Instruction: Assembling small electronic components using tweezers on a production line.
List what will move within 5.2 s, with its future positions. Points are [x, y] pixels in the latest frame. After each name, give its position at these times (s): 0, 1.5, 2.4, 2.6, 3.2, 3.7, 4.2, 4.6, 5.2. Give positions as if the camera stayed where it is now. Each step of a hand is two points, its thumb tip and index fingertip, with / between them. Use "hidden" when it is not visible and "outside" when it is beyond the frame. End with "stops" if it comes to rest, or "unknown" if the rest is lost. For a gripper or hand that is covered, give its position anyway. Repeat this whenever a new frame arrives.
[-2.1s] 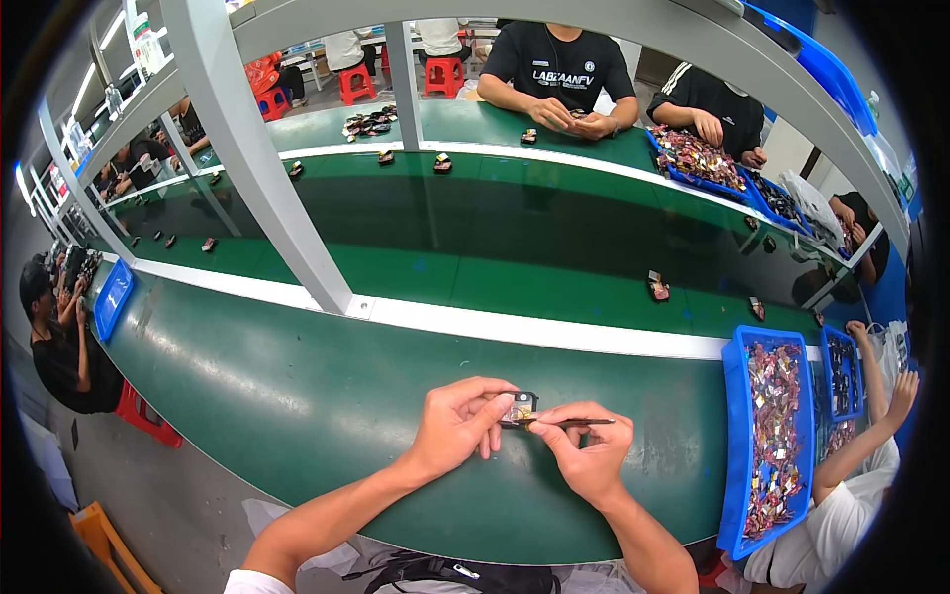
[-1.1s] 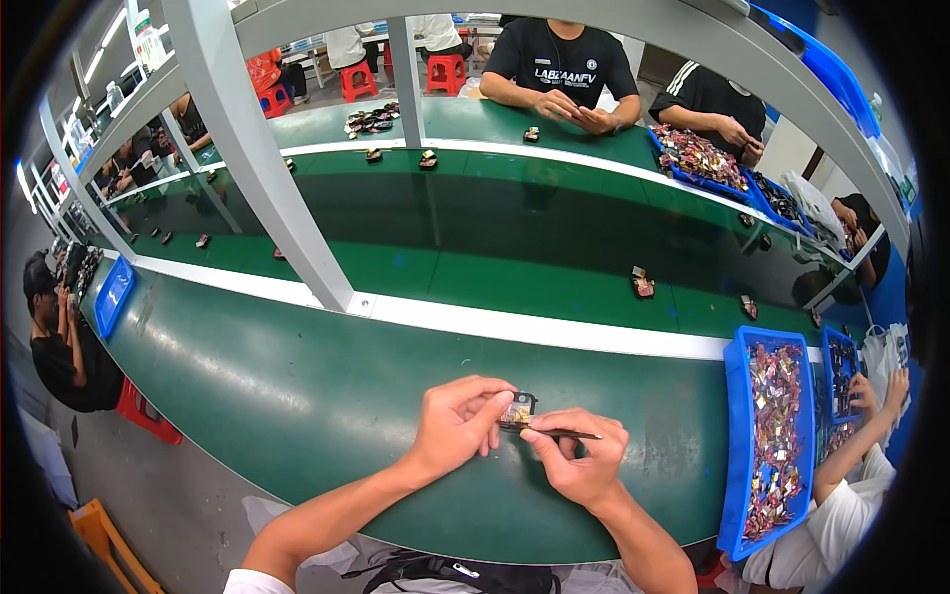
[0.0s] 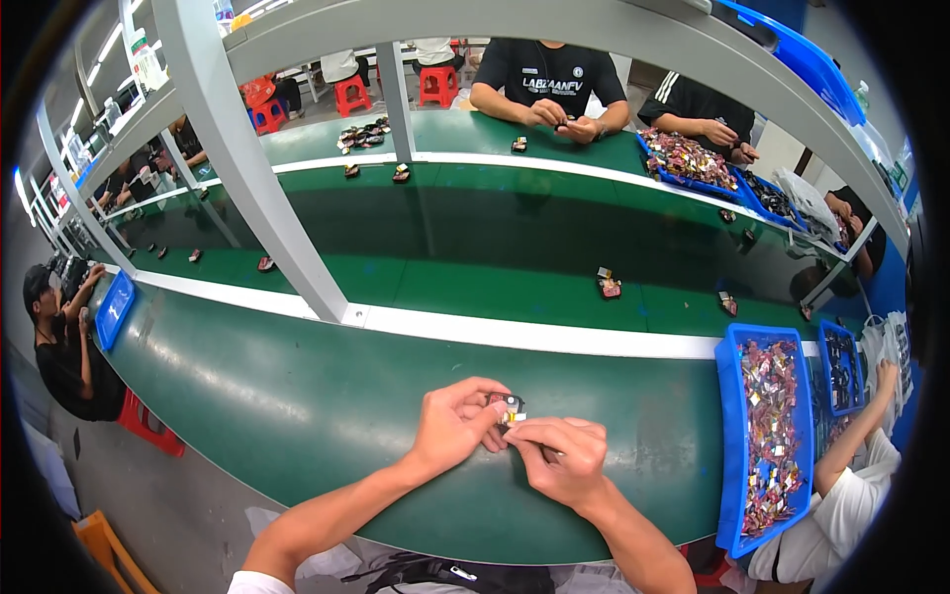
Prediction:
black tweezers: [543, 444] [529, 431] [557, 410] [555, 408] [558, 409] [562, 404] [564, 407] [562, 416] [562, 417]
small black electronic module: [509, 414] [403, 274] stops
small black electronic module: [609, 284] [554, 311] [500, 396] [502, 397] [503, 399] [505, 404] stops
left hand: [501, 404]/[509, 391] [546, 314]/[527, 321] [492, 394]/[496, 386] [492, 395]/[498, 388] [494, 397]/[500, 387] [495, 402]/[505, 390] [499, 401]/[510, 396] [500, 400]/[514, 395] [502, 404]/[511, 386]
right hand: [522, 430]/[521, 434] [510, 422]/[517, 420] [530, 417]/[538, 408] [530, 416]/[538, 407] [531, 414]/[541, 405] [534, 410]/[539, 403] [533, 416]/[539, 409] stops

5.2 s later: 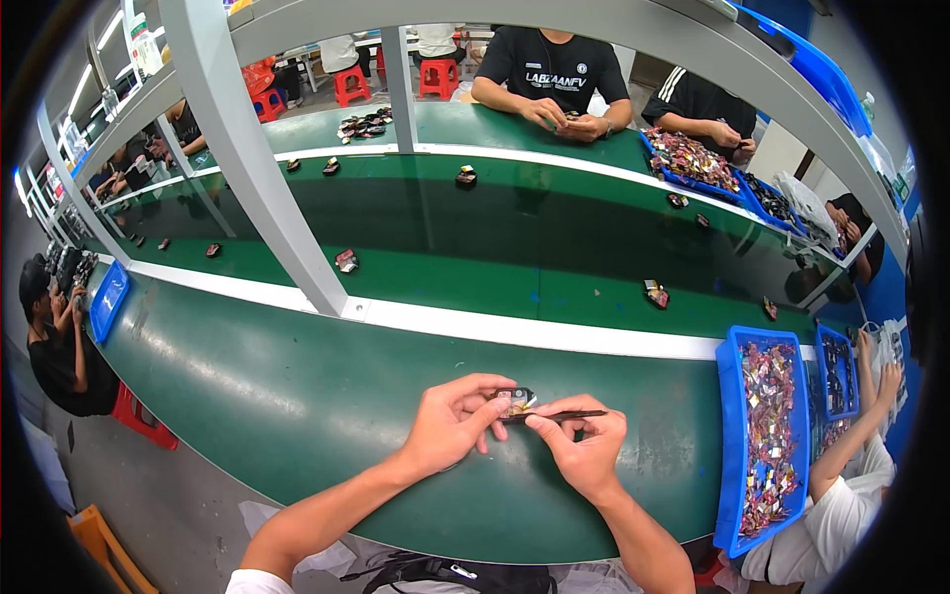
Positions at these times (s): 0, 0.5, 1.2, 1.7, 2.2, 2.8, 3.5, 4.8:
black tweezers: [564, 416] [564, 426] [561, 427] [560, 440] [552, 450] [546, 451] [544, 449] [539, 419]
small black electronic module: [515, 404] [516, 412] [512, 410] [513, 407] [513, 411] [511, 415] [508, 414] [424, 264]
small black electronic module: [656, 294] [656, 294] [656, 294] [656, 294] [656, 294] [656, 294] [656, 294] [566, 283]
left hand: [504, 403]/[513, 384] [505, 405]/[517, 392] [502, 405]/[512, 391] [505, 407]/[515, 387] [507, 408]/[512, 393] [500, 402]/[506, 398] [505, 411]/[510, 398] [539, 282]/[537, 284]
right hand: [534, 417]/[543, 412] [532, 423]/[540, 419] [529, 427]/[539, 421] [527, 428]/[533, 431] [523, 433]/[523, 437] [521, 436]/[519, 439] [521, 433]/[520, 437] [521, 412]/[531, 410]

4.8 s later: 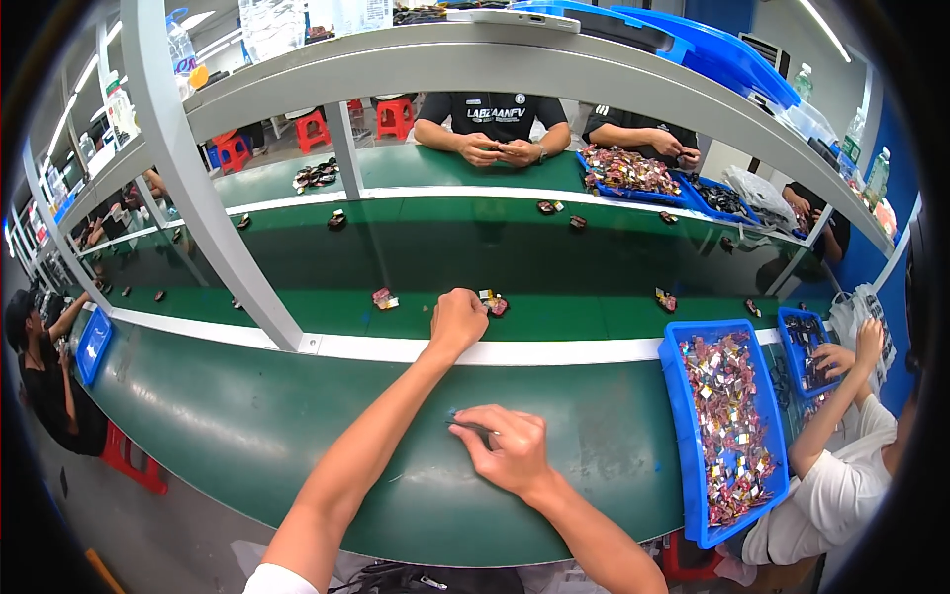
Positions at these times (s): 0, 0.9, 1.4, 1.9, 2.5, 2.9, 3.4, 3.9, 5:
black tweezers: [475, 429] [483, 415] [494, 415] [493, 419] [495, 418] [496, 415] [498, 420] [492, 440] [486, 437]
small black electronic module: [494, 304] [436, 378] [426, 414] [428, 411] [429, 408] [433, 410] [438, 421] stops
left hand: [477, 307]/[477, 310] [430, 371]/[433, 369] [430, 410]/[434, 402] [433, 414]/[438, 402] [431, 412]/[436, 400] [432, 416]/[438, 402] [435, 414]/[447, 407] [435, 413]/[452, 407] [432, 412]/[445, 404]

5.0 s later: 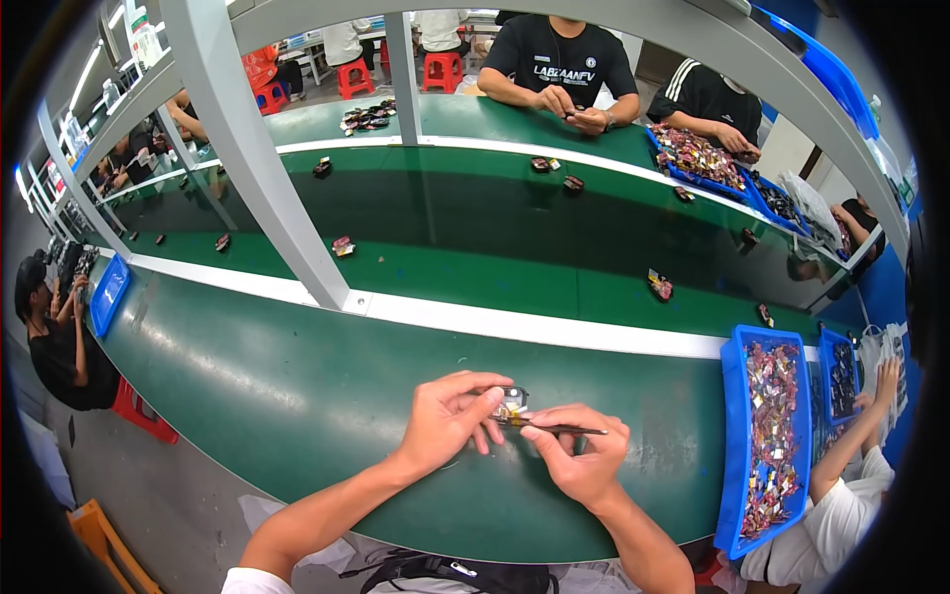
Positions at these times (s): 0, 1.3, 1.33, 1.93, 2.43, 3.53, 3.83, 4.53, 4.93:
black tweezers: [558, 428] [551, 447] [551, 447] [533, 434] [535, 432] [531, 433] [539, 426] [537, 428] [570, 401]
small black electronic module: [509, 405] [512, 410] [512, 410] [452, 260] [421, 262] stops
small black electronic module: [659, 285] [659, 285] [659, 285] [659, 285] [641, 285] [605, 279] [594, 279] [494, 390] [487, 398]
left hand: [499, 394]/[511, 385] [506, 407]/[511, 390] [505, 407]/[511, 390] [437, 243]/[430, 238] [616, 296]/[587, 286] [591, 280]/[561, 274] [583, 276]/[557, 274] [483, 362]/[477, 369] [487, 380]/[487, 380]
right hand: [530, 425]/[538, 418] [528, 433]/[524, 435] [528, 433]/[524, 435] [516, 420]/[521, 418] [519, 423]/[525, 420] [515, 424]/[521, 423] [524, 422]/[529, 420] [519, 425]/[527, 422] [546, 406]/[557, 398]

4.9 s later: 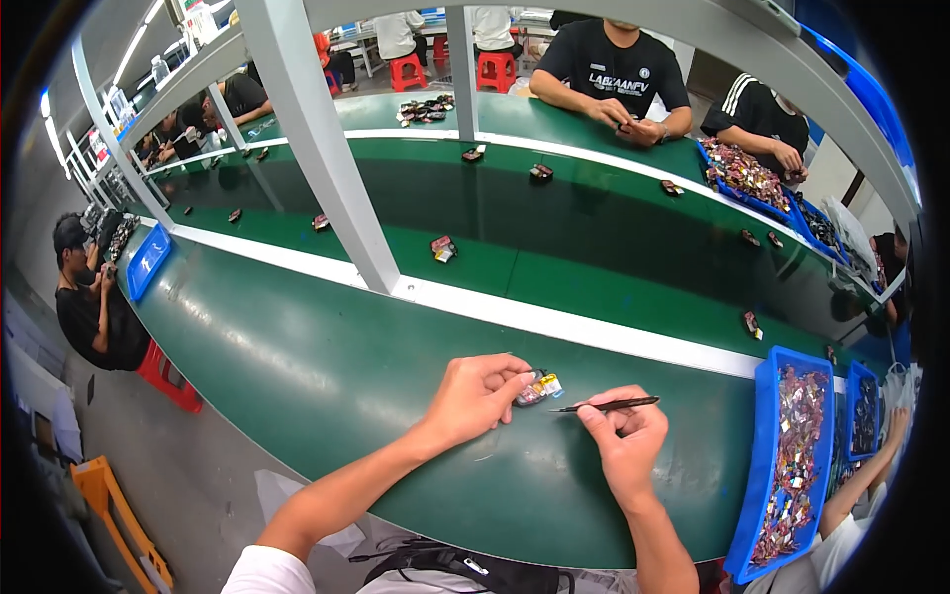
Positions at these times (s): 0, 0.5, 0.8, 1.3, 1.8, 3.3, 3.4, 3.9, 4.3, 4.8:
black tweezers: [607, 405] [602, 413] [600, 412] [599, 411] [602, 411] [607, 419] [607, 419] [608, 421] [612, 421] [607, 433]
small black electronic module: [536, 388] [546, 389] [552, 393] [552, 393] [553, 397] [559, 399] stops
left hand: [529, 377]/[528, 378] [535, 389]/[535, 382] [539, 393]/[540, 383] [538, 396]/[540, 383] [539, 400]/[545, 389] stops
right hand: [584, 408]/[595, 401] [577, 417]/[587, 411] [578, 414]/[586, 407] [577, 412]/[587, 408] [575, 414]/[583, 408] [575, 421]/[584, 416] [575, 421]/[584, 416] [575, 419]/[584, 414] [579, 419]/[589, 413] [571, 427]/[580, 422]

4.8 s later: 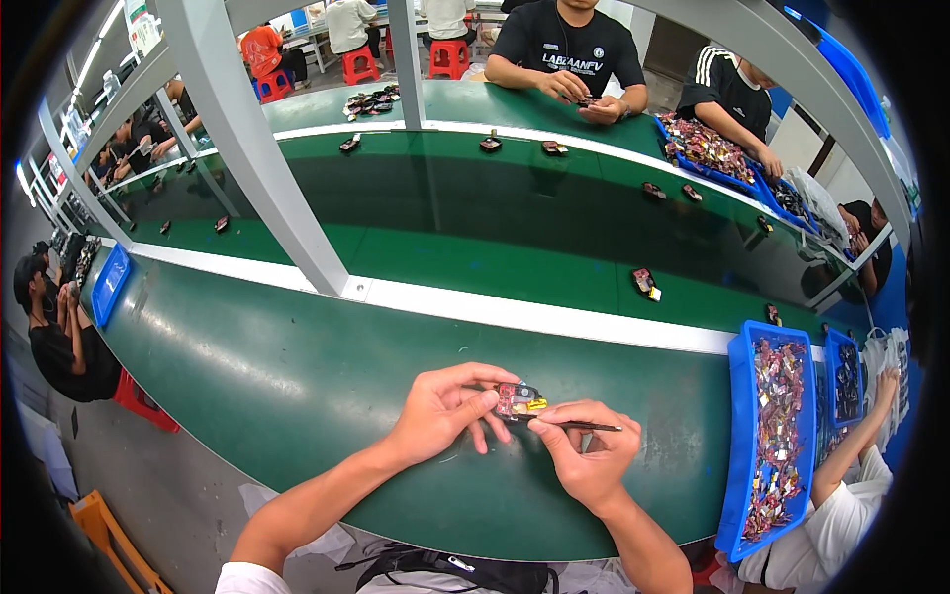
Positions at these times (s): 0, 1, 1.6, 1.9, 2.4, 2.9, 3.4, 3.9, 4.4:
black tweezers: [576, 425] [576, 429] [576, 428] [577, 428] [569, 435] [560, 462] [545, 463] [555, 433] [538, 430]
small black electronic module: [518, 402] [519, 401] [519, 401] [519, 400] [521, 404] [523, 408] [513, 410] [484, 344] [440, 241]
right hand: [537, 421]/[545, 416] [537, 422]/[547, 419] [539, 422]/[550, 419] [541, 422]/[550, 419] [533, 428]/[545, 425] [540, 437]/[530, 440] [528, 440]/[519, 441] [538, 421]/[543, 424] [528, 418]/[534, 416]

